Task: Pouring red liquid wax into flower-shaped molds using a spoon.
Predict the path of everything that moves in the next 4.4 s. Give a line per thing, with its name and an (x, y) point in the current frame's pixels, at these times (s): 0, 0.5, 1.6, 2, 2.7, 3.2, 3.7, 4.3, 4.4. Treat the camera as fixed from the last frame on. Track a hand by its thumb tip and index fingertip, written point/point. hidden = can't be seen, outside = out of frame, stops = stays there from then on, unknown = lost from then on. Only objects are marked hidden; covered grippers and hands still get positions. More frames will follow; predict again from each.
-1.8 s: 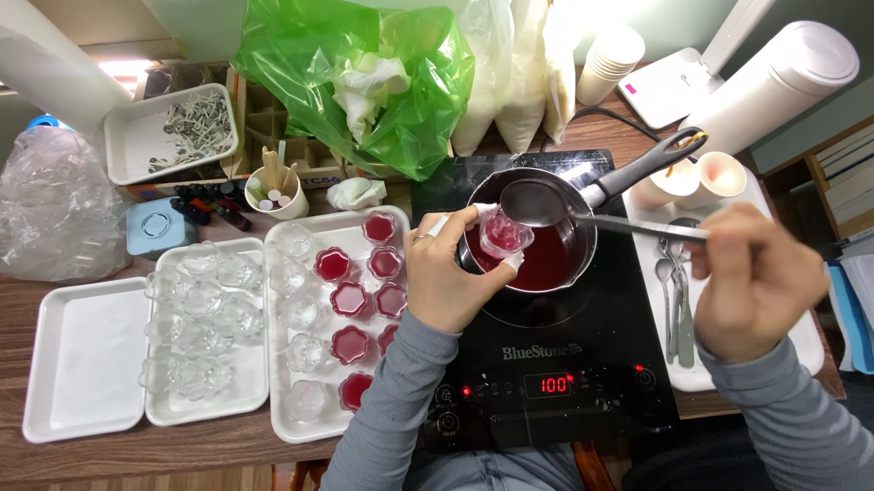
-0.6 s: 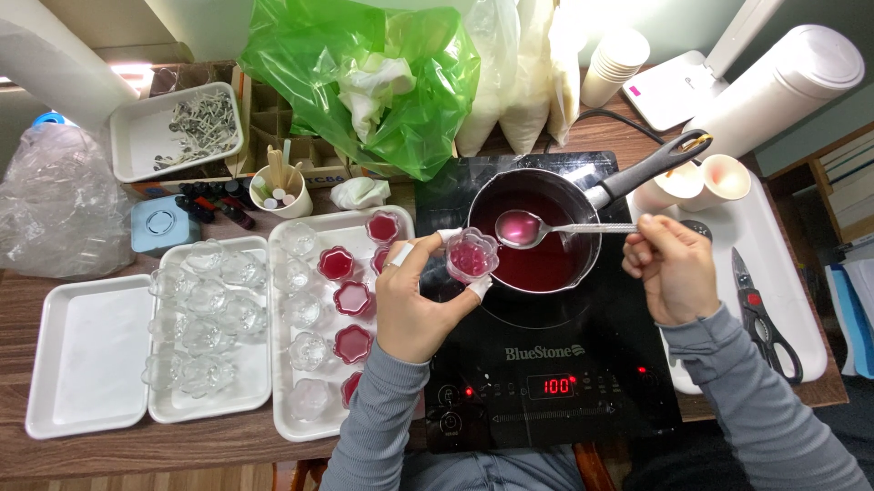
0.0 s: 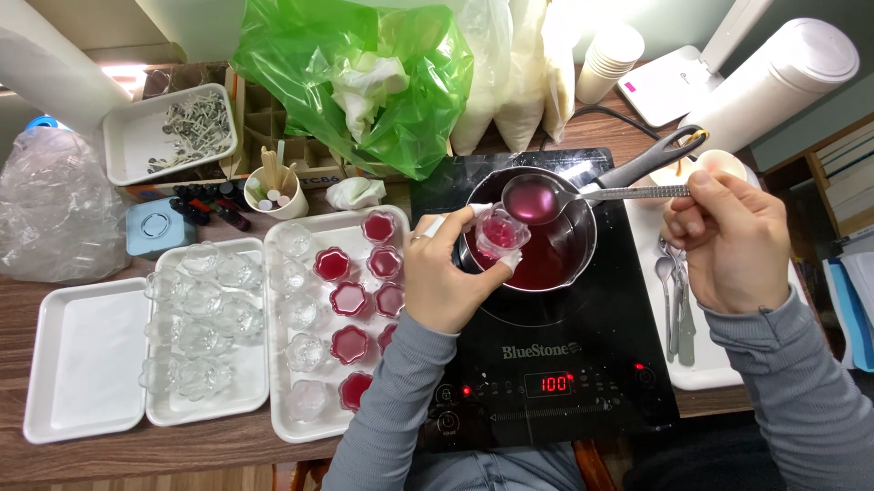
metal spoon: (606, 194) (600, 224) (575, 232) (565, 233) (608, 185) (595, 211) (613, 195) (583, 228) (574, 233)
clear flower-shaped mold: (501, 233) (504, 234) (472, 232) (468, 233) (496, 228) (497, 228) (495, 228) (479, 228) (478, 230)
left hand: (511, 257)/(483, 211) (513, 262)/(486, 212) (487, 260)/(453, 218) (483, 261)/(449, 217) (507, 259)/(483, 211) (509, 258)/(479, 206) (504, 262)/(476, 211) (492, 262)/(462, 214) (492, 262)/(460, 214)
right hand: (704, 174)/(687, 202) (706, 216)/(688, 237) (638, 223)/(629, 242) (636, 220)/(625, 240) (704, 168)/(689, 194) (702, 200)/(683, 223) (741, 182)/(713, 218) (651, 212)/(637, 233) (640, 219)/(627, 239)

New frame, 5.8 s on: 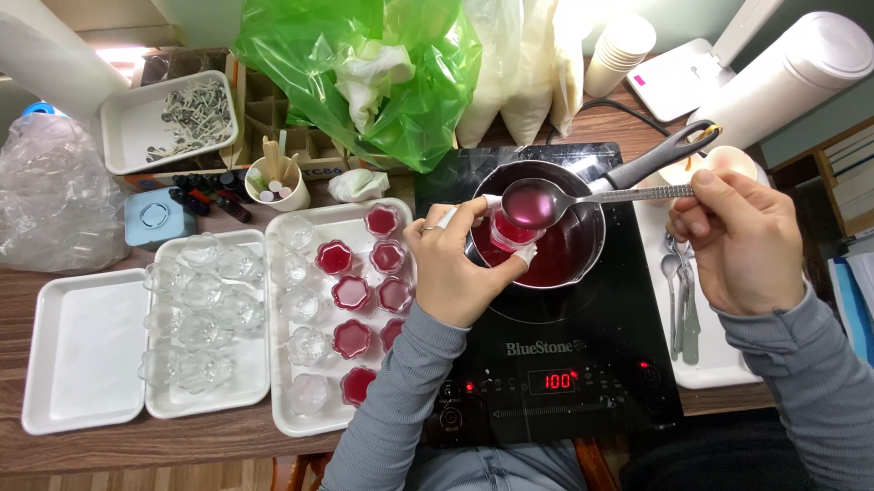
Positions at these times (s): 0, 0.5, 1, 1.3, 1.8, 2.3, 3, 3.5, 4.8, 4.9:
metal spoon: (609, 196) (610, 218) (630, 191) (615, 198) (578, 229) (592, 208) (612, 192) (610, 216) (578, 234) (577, 231)
clear flower-shaped mold: (513, 230) (514, 229) (512, 227) (504, 226) (492, 221) (493, 220) (512, 226) (511, 225) (492, 227) (490, 227)
left hand: (526, 259)/(497, 207) (521, 261)/(497, 205) (519, 264)/(493, 212) (513, 264)/(486, 210) (505, 257)/(470, 205) (505, 258)/(470, 205) (522, 256)/(497, 202) (518, 257)/(494, 202) (504, 262)/(472, 210) (502, 262)/(470, 209)
right hand: (705, 176)/(688, 196) (731, 217)/(714, 240) (746, 188)/(717, 199) (699, 190)/(679, 205) (638, 215)/(624, 235) (668, 200)/(658, 213) (715, 171)/(692, 181) (721, 219)/(706, 229) (643, 219)/(630, 239) (647, 215)/(635, 232)

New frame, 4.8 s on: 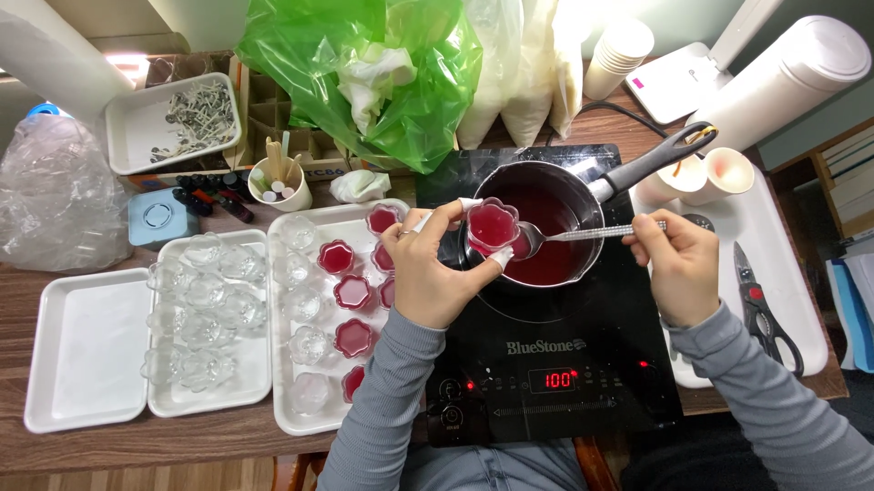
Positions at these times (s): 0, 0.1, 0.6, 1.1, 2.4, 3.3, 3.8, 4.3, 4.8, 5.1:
metal spoon: (576, 235) (576, 232) (622, 186) (605, 201) (605, 216) (589, 228) (582, 236) (625, 189) (607, 200) (609, 199)
clear flower-shaped mold: (492, 226) (490, 227) (495, 228) (503, 234) (496, 237) (444, 233) (460, 243) (485, 237) (498, 234) (501, 232)
left hand: (503, 262)/(472, 210) (501, 261)/(470, 209) (505, 263)/(476, 211) (514, 263)/(491, 210) (506, 263)/(484, 206) (448, 269)/(425, 212) (465, 275)/(445, 221) (489, 268)/(470, 212) (506, 261)/(486, 205) (507, 260)/(486, 202)
right hand: (641, 219)/(629, 239) (645, 216)/(633, 232) (719, 170)/(702, 179) (704, 180)/(681, 202) (723, 207)/(698, 226) (662, 217)/(649, 241) (654, 223)/(640, 237) (728, 174)/(707, 175) (710, 177)/(685, 195) (721, 179)/(697, 208)

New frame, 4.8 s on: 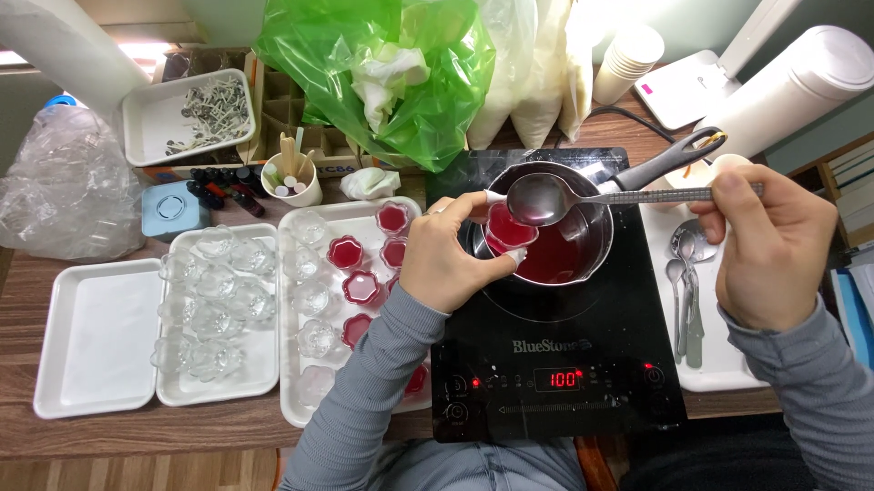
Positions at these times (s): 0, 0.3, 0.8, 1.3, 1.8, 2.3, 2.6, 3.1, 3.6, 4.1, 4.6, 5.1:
metal spoon: (619, 198) (621, 198) (633, 201) (592, 246) (598, 221) (463, 228) (398, 244) (360, 220) (356, 207) (358, 206) (363, 209) (369, 208)
clear flower-shaped mold: (509, 229) (512, 228) (495, 221) (471, 220) (444, 229) (384, 244) (344, 238) (322, 219) (328, 212) (335, 212) (345, 213) (350, 212)
left hand: (516, 257)/(498, 201) (518, 256)/(498, 198) (500, 254)/(483, 200) (476, 252)/(457, 199) (448, 264)/(424, 206) (395, 272)/(368, 222) (356, 262)/(327, 218) (333, 240)/(306, 205) (340, 229)/(317, 204) (346, 227)/(322, 204) (354, 231)/(333, 204) (358, 232)/(338, 205)
right hand: (724, 177)/(698, 194) (735, 179)/(710, 207) (719, 190)/(700, 202) (639, 272)/(649, 274) (697, 236)/(688, 252) (534, 221)/(535, 250) (444, 251)/(457, 259) (390, 225)/(404, 229) (385, 211)/(398, 215) (388, 211)/(401, 216) (391, 213)/(404, 216) (395, 213)/(407, 216)

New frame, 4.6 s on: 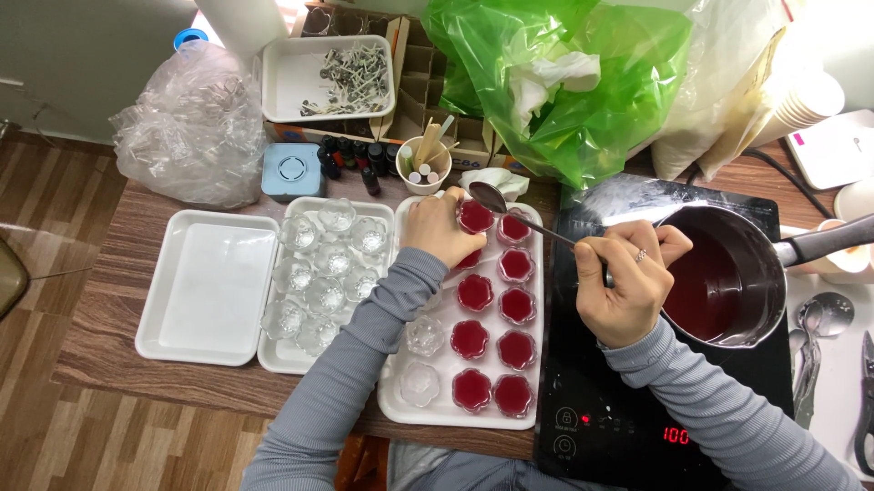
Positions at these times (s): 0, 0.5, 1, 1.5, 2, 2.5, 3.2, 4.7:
metal spoon: (539, 228) (543, 228) (543, 225) (542, 226) (541, 227) (532, 237) (534, 256) (633, 393)
clear flower-shaped mold: (419, 385) (419, 385) (419, 385) (419, 385) (419, 385) (419, 385) (427, 392) (524, 370)
left hand: (481, 236)/(463, 203) (483, 237)/(465, 204) (483, 235)/(466, 204) (482, 239)/(466, 205) (487, 236)/(466, 208) (458, 251)/(430, 206) (429, 419)/(417, 351) (537, 395)/(473, 331)
right hand: (574, 240)/(584, 246) (575, 241)/(585, 246) (575, 239)/(584, 242) (572, 239)/(583, 244) (570, 239)/(581, 244) (554, 246)/(563, 254) (552, 264)/(560, 269) (754, 410)/(730, 391)

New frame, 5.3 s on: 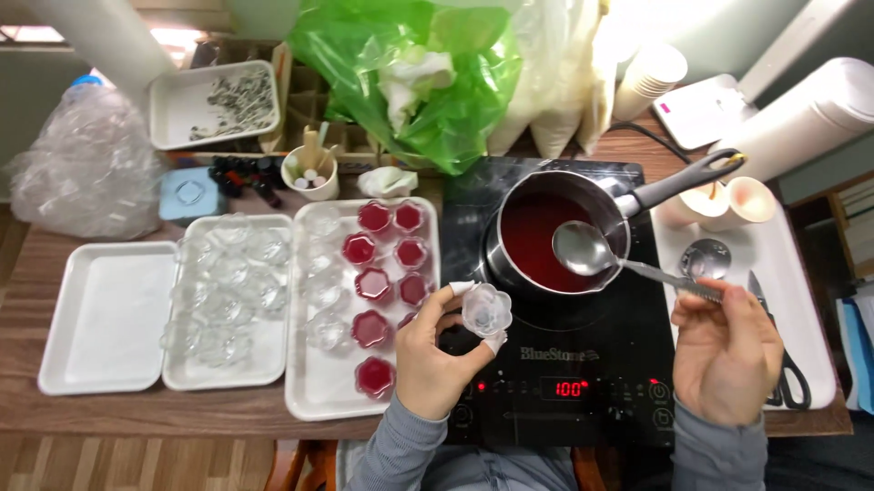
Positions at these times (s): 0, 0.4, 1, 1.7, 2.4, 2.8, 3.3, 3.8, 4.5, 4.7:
metal spoon: (642, 270) (613, 258) (595, 254) (626, 243) (666, 230) (669, 262) (641, 234) (606, 248) (646, 211) (666, 199)
clear flower-shaped mold: (485, 311) (508, 304) (510, 299) (524, 284) (567, 235) (567, 234) (537, 261) (521, 272) (539, 251) (556, 238)
left hand: (500, 334)/(469, 285) (516, 333)/(494, 282) (513, 322)/(489, 277) (530, 315)/(502, 264) (576, 258)/(547, 208) (574, 258)/(544, 210) (543, 287)/(513, 244) (527, 300)/(495, 255) (545, 280)/(516, 234) (561, 265)/(533, 219)
right hand: (742, 292)/(706, 290) (690, 265)/(668, 261) (675, 255)/(656, 253) (716, 247)/(697, 245) (778, 234)/(748, 237) (780, 286)/(767, 278) (714, 232)/(697, 233) (674, 240)/(659, 239) (745, 210)/(724, 212) (780, 194)/(752, 201)

